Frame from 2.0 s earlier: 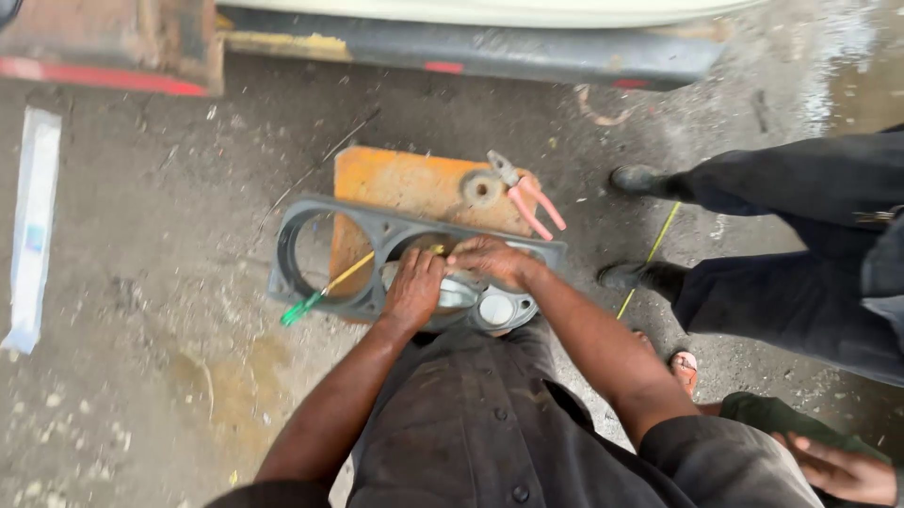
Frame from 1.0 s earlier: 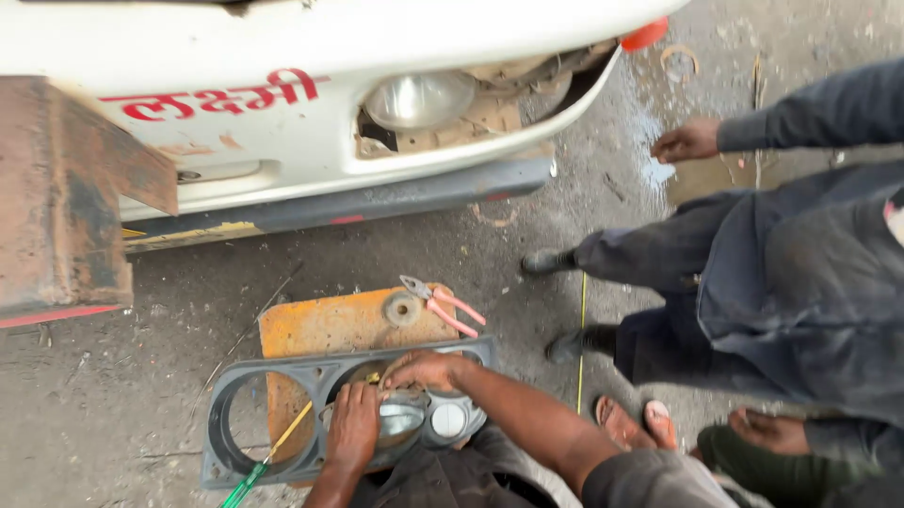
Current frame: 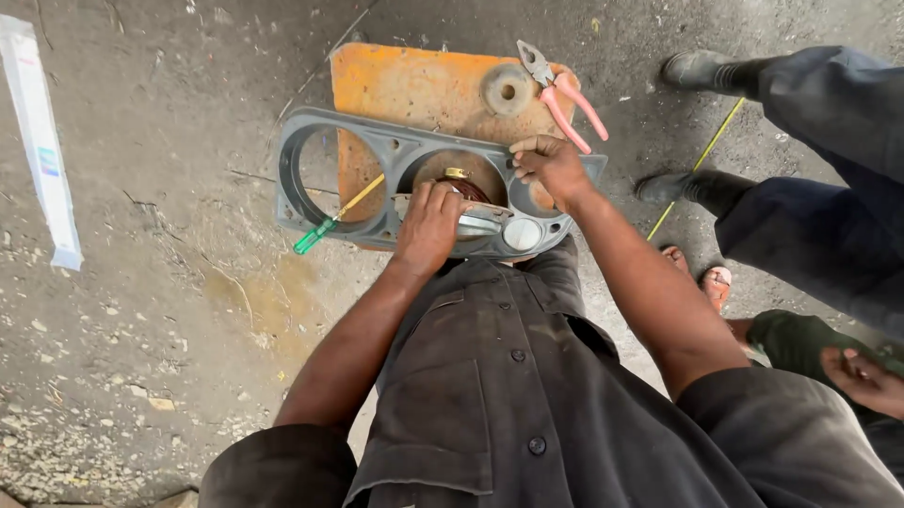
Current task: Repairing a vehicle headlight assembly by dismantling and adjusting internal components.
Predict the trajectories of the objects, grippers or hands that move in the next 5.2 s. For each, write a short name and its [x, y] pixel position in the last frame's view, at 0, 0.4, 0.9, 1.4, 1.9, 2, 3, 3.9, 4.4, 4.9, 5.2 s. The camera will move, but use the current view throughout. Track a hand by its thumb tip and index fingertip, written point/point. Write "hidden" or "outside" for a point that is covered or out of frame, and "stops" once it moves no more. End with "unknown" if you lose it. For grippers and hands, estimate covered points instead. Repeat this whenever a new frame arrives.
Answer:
right hand: [517, 155]/[512, 152] [474, 131]/[466, 121] [463, 125]/[455, 124] [478, 197]/[471, 193] [476, 202]/[467, 197] [477, 199]/[470, 196] [475, 198]/[470, 194] [472, 195]/[468, 195] [476, 198]/[467, 194] [459, 197]/[462, 194] [452, 197]/[457, 196]

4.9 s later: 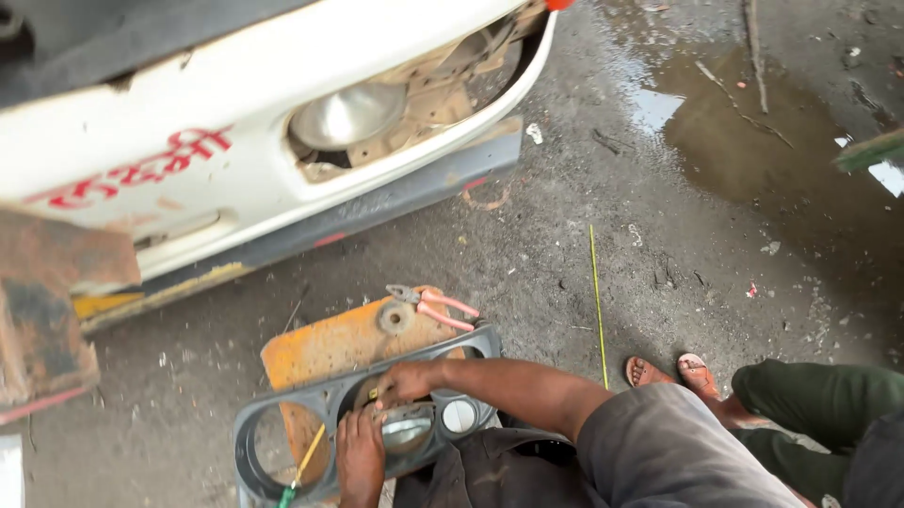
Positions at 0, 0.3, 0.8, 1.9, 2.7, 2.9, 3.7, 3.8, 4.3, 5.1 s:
round glass headlight with metal rim: [393, 426] [395, 425] [394, 425] [386, 427] [389, 425] [392, 425] [376, 427] stops

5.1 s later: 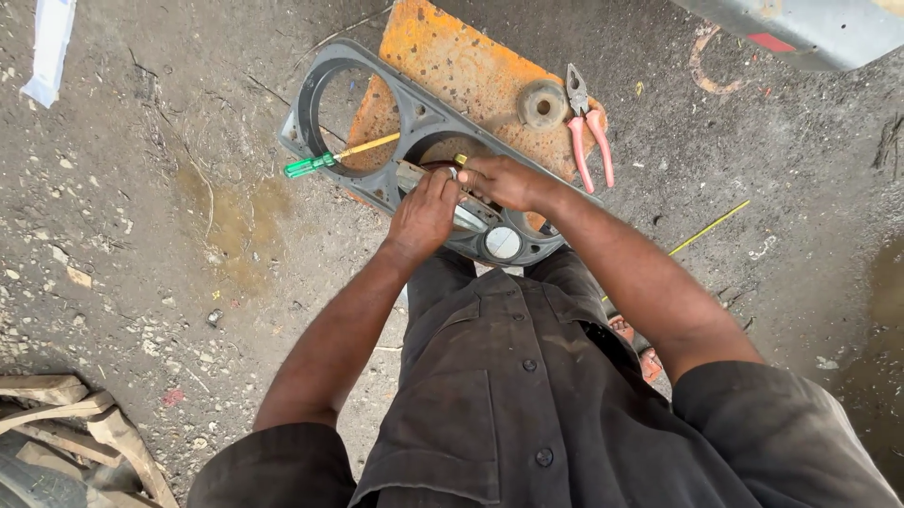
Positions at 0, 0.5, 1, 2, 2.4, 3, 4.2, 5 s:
round glass headlight with metal rim: [453, 198] [450, 192] [443, 189] [442, 178] [453, 178] stops
grey plastic headlight bezel: [417, 159] [417, 159] [417, 159] [419, 158] [418, 173] [415, 194] [432, 169] [438, 166]
right hand: [461, 175]/[468, 182] [464, 186]/[472, 189] [478, 151]/[477, 152] [490, 144]/[498, 139] [490, 175]/[504, 156] [492, 196]/[494, 166] [496, 158]/[506, 139] [494, 110]/[491, 106]

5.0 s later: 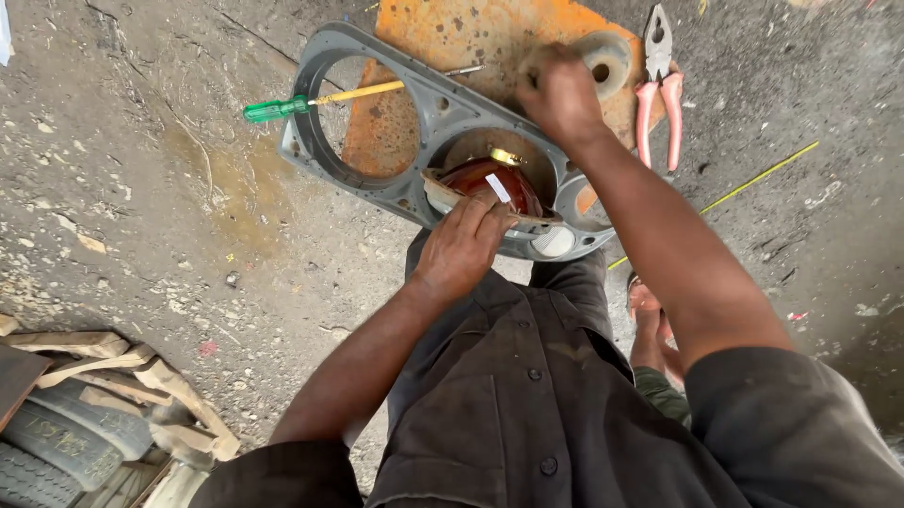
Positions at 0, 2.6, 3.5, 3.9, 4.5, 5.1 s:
round glass headlight with metal rim: [489, 198] [495, 194] [509, 230] [514, 234] [499, 227] [499, 231]
left hand: [510, 228]/[503, 212] [472, 150]/[458, 144] [497, 228]/[486, 212] [506, 231]/[492, 214] [506, 233]/[493, 217] [509, 247]/[501, 226]
right hand: [533, 79]/[529, 74] [494, 200]/[488, 189] [498, 208]/[501, 195] [506, 206]/[510, 197] [512, 210]/[514, 206] [543, 252]/[548, 219]

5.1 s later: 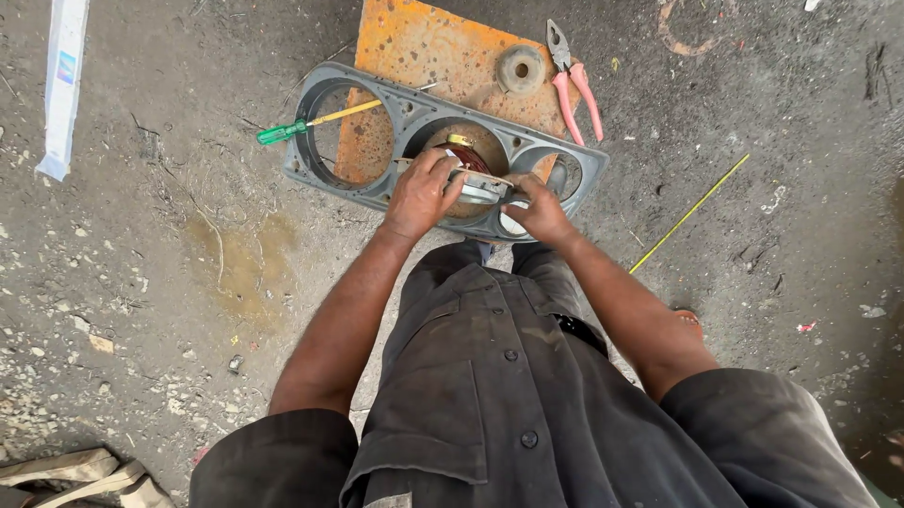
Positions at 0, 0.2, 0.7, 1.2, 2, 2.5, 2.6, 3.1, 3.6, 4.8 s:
round glass headlight with metal rim: [460, 181] [466, 176] [459, 208] [460, 203] [468, 202] [468, 206] [467, 206] [467, 212] [460, 213] [451, 201]
left hand: [465, 177]/[457, 161] [462, 166]/[446, 153] [406, 170]/[405, 176] [403, 181]/[405, 193] [442, 78]/[442, 80] [489, 149]/[492, 143] [490, 154]/[491, 150] [490, 162]/[490, 161] [484, 164]/[482, 156] [472, 162]/[476, 159]
right hand: [505, 208]/[503, 178] [499, 200]/[506, 177] [514, 182]/[503, 162] [498, 178]/[495, 166] [500, 184]/[497, 170] [503, 182]/[497, 174] [502, 184]/[497, 173] [502, 185]/[496, 174] [494, 184]/[487, 165] [485, 165]/[481, 163]

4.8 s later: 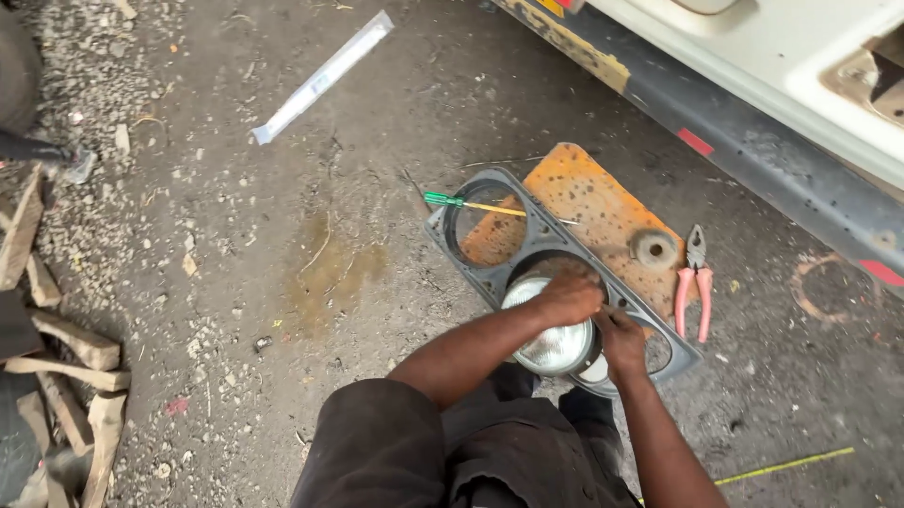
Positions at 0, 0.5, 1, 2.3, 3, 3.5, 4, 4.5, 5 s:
round glass headlight with metal rim: [551, 323] [548, 330] [564, 370] [567, 388] [555, 301] [545, 296] [547, 291] [547, 295] [550, 299]
left hand: [588, 303]/[592, 302] [537, 285]/[525, 289] [549, 325]/[522, 303] [536, 344]/[531, 329] [531, 273]/[527, 261] [571, 296]/[576, 286] [579, 299]/[573, 292] [578, 298]/[571, 285] [581, 295]/[577, 280]
right hand: [596, 312]/[592, 308] [595, 316]/[591, 315] [636, 349]/[626, 344] [638, 397]/[638, 381] [581, 300]/[584, 292] [580, 299]/[580, 289] [592, 305]/[587, 290] stops

